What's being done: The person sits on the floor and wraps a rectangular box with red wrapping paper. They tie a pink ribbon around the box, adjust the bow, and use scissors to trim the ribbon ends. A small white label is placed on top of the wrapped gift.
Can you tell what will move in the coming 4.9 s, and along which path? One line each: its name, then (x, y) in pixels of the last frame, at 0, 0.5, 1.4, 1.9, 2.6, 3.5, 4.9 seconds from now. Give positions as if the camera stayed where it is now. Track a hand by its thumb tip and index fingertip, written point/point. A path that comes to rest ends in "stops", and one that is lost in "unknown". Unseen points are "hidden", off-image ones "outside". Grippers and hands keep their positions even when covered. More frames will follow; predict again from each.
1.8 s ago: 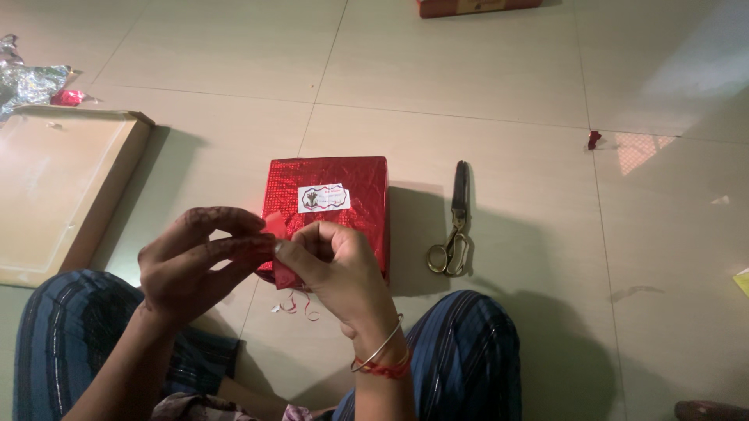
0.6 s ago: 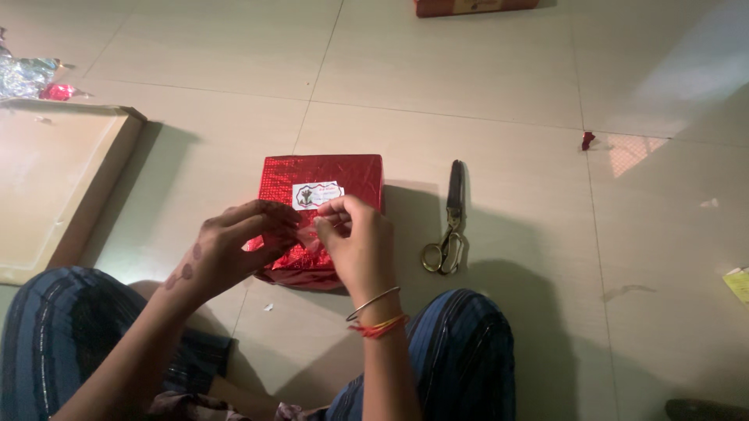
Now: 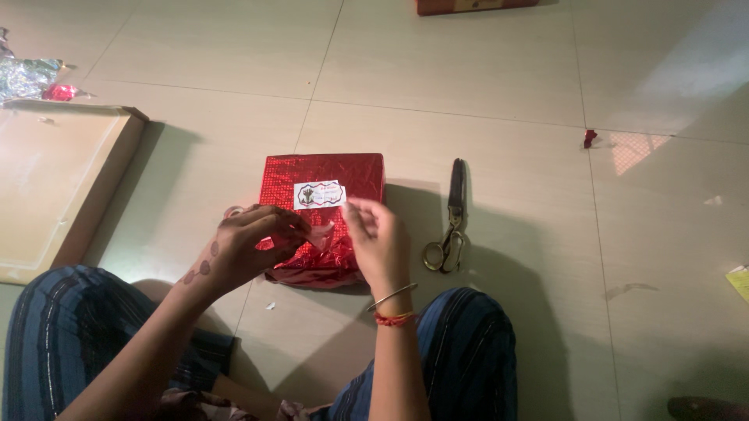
pink ribbon bow: (315, 234) (316, 235) (324, 223) (332, 212) (335, 213) (333, 202) (336, 209)
left hand: (298, 243)/(304, 229) (299, 246)/(300, 231) (316, 229)/(317, 223) (323, 209)/(329, 202) (332, 210)/(317, 193) (327, 210)/(326, 185) (330, 217)/(318, 198)
right hand: (341, 203)/(345, 210) (326, 222)/(336, 230) (331, 218)/(332, 218) (344, 207)/(341, 200) (353, 198)/(347, 195) (349, 202)/(343, 193) (349, 212)/(348, 189)

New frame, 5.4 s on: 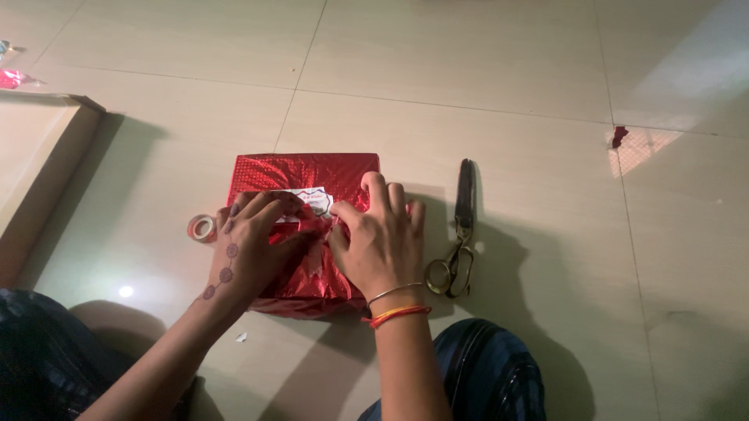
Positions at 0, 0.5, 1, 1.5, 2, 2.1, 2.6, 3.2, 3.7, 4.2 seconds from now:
left hand: (311, 235)/(297, 210) (310, 235)/(299, 212) (310, 231)/(297, 207) (308, 232)/(303, 212) (308, 231)/(299, 209) (306, 231)/(296, 209) (308, 224)/(303, 212) (260, 226)/(270, 212) (264, 224)/(268, 211) (251, 221)/(247, 225)
right hand: (337, 229)/(337, 210) (351, 227)/(332, 206) (362, 213)/(351, 199) (275, 285)/(295, 251) (290, 259)/(295, 251) (312, 251)/(315, 242) (332, 235)/(332, 223) stops

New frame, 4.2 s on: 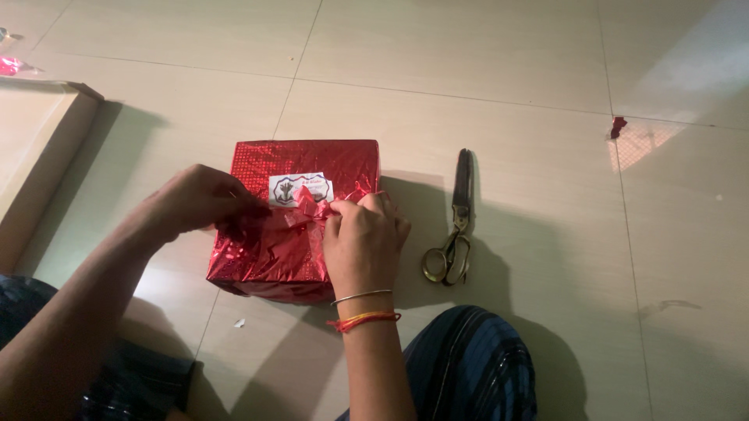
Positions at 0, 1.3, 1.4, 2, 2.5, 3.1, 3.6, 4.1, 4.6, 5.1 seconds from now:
pink ribbon bow: (309, 212) (325, 208) (324, 208) (316, 207) (316, 209) (321, 210) (322, 209) (321, 209) (308, 211) (308, 211)
left hand: (253, 207)/(248, 211) (320, 219)/(330, 195) (318, 220)/(331, 194) (316, 221)/(330, 195) (319, 220)/(335, 196) (325, 220)/(342, 192) (320, 219)/(343, 191) (321, 226)/(348, 192) (271, 183)/(287, 145) (186, 222)/(174, 192)
right hand: (334, 216)/(334, 207) (359, 191)/(364, 188) (355, 182)/(359, 181) (349, 198)/(347, 202) (350, 206)/(350, 212) (355, 233)/(362, 221) (359, 226)/(351, 194) (362, 245)/(360, 216) (410, 289)/(404, 241) (409, 272)/(403, 242)

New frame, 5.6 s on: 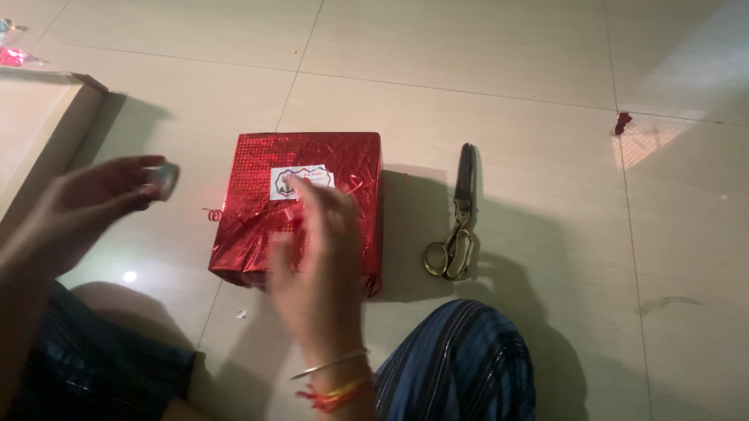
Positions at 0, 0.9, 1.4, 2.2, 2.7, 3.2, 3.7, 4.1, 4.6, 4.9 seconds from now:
small roll of clear tape: (163, 180) (267, 232) (278, 235) (302, 219) (303, 227) (329, 218) (303, 189) (294, 222) (310, 209) (314, 234)
large brass-handled scissors: (461, 214) (461, 214) (461, 214) (461, 214) (461, 214) (461, 214) (461, 213) (405, 292) (279, 379) (282, 382)
left hand: (151, 198)/(151, 169) (218, 225)/(238, 206) (230, 227)/(238, 210) (243, 224)/(250, 225) (252, 239)/(268, 238) (257, 212)/(285, 227) (224, 194)/(249, 209) (256, 211)/(267, 207) (261, 206)/(273, 211) (253, 214)/(276, 216)
right hand: (289, 230)/(292, 177) (278, 227)/(284, 185) (287, 228)/(290, 201) (305, 217)/(311, 187) (317, 224)/(318, 209) (343, 231)/(348, 211) (457, 241)/(458, 244) (441, 312)/(427, 308) (332, 360)/(332, 362) (314, 381)/(317, 385)

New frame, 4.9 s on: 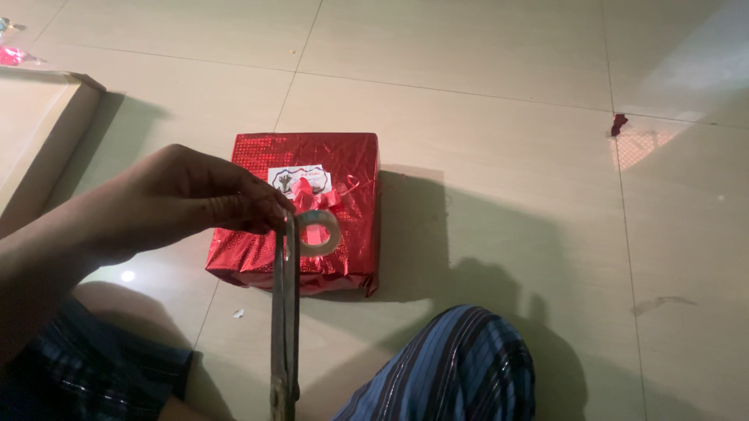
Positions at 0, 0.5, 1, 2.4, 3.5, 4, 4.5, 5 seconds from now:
small roll of clear tape: (316, 233) (300, 210) (318, 187) (319, 204) (169, 239) stops
large brass-handled scissors: (283, 380) (280, 373) (296, 340) (309, 332) (440, 224) (437, 230) stops
left hand: (255, 212)/(278, 214) (248, 199)/(265, 201) (285, 162)/(285, 171) (267, 156)/(285, 176) (143, 211)/(159, 211) (178, 229)/(198, 215) (205, 249)/(220, 246) (251, 217)/(257, 200)
right hand: (314, 380)/(317, 384) (302, 394)/(309, 398) (289, 399)/(299, 404) (295, 379)/(295, 397) (426, 250)/(418, 249) (189, 224)/(201, 209) (228, 246)/(233, 243) (309, 216)/(311, 208)

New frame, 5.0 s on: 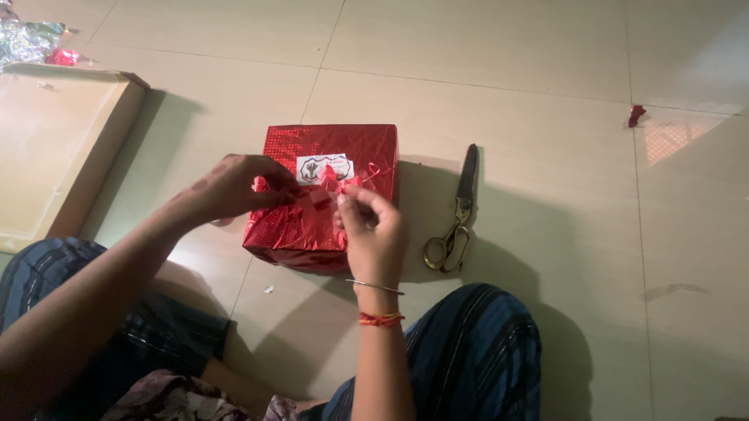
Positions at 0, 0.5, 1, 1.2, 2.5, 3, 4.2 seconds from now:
left hand: (288, 199)/(294, 184) (282, 190)/(288, 181) (278, 184)/(280, 184) (276, 184)/(275, 182) (289, 207)/(296, 193) (276, 213)/(280, 182) (239, 253)/(258, 255)
right hand: (342, 197)/(343, 190) (304, 171)/(308, 170) (300, 189)/(303, 188) (292, 201)/(300, 190) (277, 218)/(295, 219) (350, 221)/(371, 210) (378, 217)/(382, 222)

